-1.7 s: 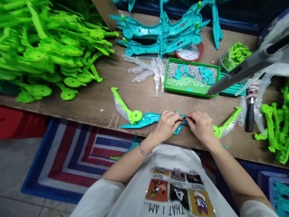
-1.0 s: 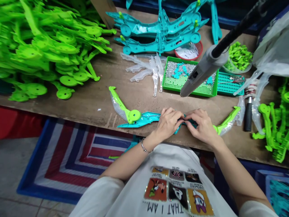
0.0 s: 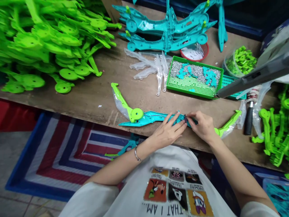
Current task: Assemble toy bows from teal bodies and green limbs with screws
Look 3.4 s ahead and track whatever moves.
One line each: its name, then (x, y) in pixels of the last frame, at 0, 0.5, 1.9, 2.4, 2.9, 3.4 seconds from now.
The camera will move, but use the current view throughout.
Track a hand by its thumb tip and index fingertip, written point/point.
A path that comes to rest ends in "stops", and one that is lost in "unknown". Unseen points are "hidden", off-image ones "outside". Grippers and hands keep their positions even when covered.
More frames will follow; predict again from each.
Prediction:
right hand: (189, 118)/(188, 117) (189, 115)/(187, 111) (209, 126)/(205, 125) (201, 124)/(198, 122) (204, 128)/(199, 124) (201, 127)/(199, 126)

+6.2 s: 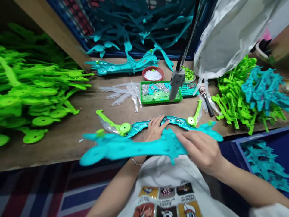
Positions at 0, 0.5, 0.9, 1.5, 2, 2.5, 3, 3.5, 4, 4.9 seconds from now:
teal toy bow body with green limbs: (158, 122) (161, 122) (161, 122) (161, 124) (159, 124) (160, 126) (158, 128) (159, 127) (159, 126) (162, 126)
teal bow cover half: (169, 145) (201, 131) (196, 115) (169, 113) (165, 116) (162, 122) stops
right hand: (186, 146)/(175, 138) (208, 137)/(205, 136) (200, 123)/(202, 123) (176, 119)/(170, 112) (172, 119)/(165, 112) (167, 125)/(161, 115) (167, 125)/(161, 115) (168, 124)/(162, 115) (169, 125)/(162, 114) (169, 129)/(168, 122)

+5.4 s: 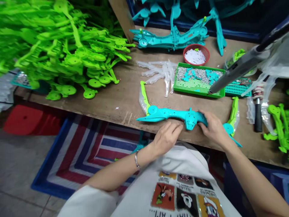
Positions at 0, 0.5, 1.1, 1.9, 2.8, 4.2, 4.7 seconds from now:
left hand: (178, 130)/(182, 126) (178, 133)/(186, 124) (182, 133)/(187, 122) (178, 129)/(185, 121) (177, 125)/(183, 119) (149, 127)/(145, 124) (150, 126)/(149, 124)

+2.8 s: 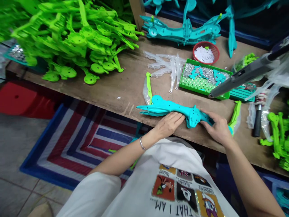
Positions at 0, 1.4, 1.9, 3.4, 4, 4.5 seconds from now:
left hand: (179, 122)/(185, 117) (150, 121)/(147, 117) (152, 120)/(151, 118) (181, 114)/(189, 112) (179, 117)/(190, 110) (188, 116)/(181, 115)
right hand: (202, 121)/(200, 110) (202, 121)/(199, 113) (202, 121)/(198, 113) (202, 121)/(197, 113) (193, 122)/(192, 123) (193, 116)/(191, 119)

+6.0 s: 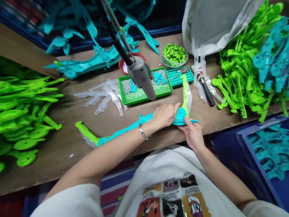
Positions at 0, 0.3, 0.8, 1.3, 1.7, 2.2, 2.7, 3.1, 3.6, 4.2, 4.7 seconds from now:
teal toy bow body with green limbs: (144, 124) (143, 124) (140, 128) (139, 130) (140, 130) (143, 127) (141, 127) (140, 130) (141, 132) (140, 129) (139, 128)
teal bow cover half: (144, 122) (143, 122) (140, 126) (139, 128) (140, 128) (140, 126) (141, 125) (140, 129) (140, 130) (139, 128) (138, 126)
grey electric screwdriver: (142, 76) (142, 76) (142, 76) (142, 76) (142, 76) (142, 76) (142, 76) (142, 76) (142, 76) (142, 76) (164, 50)
left hand: (179, 105)/(171, 114) (180, 107)/(171, 116) (172, 122)/(170, 130) (175, 130)/(176, 130) (176, 132)/(175, 130) (172, 132)/(173, 130) (173, 135)/(172, 132) (174, 131)/(173, 130) (176, 127)/(174, 126) (172, 121)/(172, 120) (170, 119)/(172, 117)
right hand: (188, 117)/(184, 118) (191, 121)/(189, 123) (187, 128)/(184, 132) (191, 118)/(189, 113) (187, 115)/(186, 110) (186, 129)/(190, 99) (191, 117)/(189, 100) (184, 112)/(190, 115) (178, 125)/(172, 115) (161, 103)/(161, 77) (155, 58)/(158, 47)

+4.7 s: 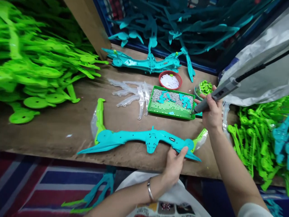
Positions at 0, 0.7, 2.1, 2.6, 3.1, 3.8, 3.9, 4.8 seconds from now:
teal toy bow body with green limbs: (152, 140) (153, 139) (155, 139) (156, 139) (150, 145) stops
teal bow cover half: (152, 138) (153, 137) (155, 137) (156, 137) (150, 143) stops
grey electric screwdriver: (218, 95) (214, 103) hidden (214, 124) (162, 127) stops
left hand: (188, 147)/(187, 145) (188, 145)/(186, 142) (192, 146)/(189, 147) (187, 145)/(189, 152) (88, 155)/(95, 167) (94, 149)/(102, 149) (96, 148)/(104, 150) (105, 144)/(104, 149)
right hand: (207, 96)/(210, 88) (197, 102)/(200, 101) unknown

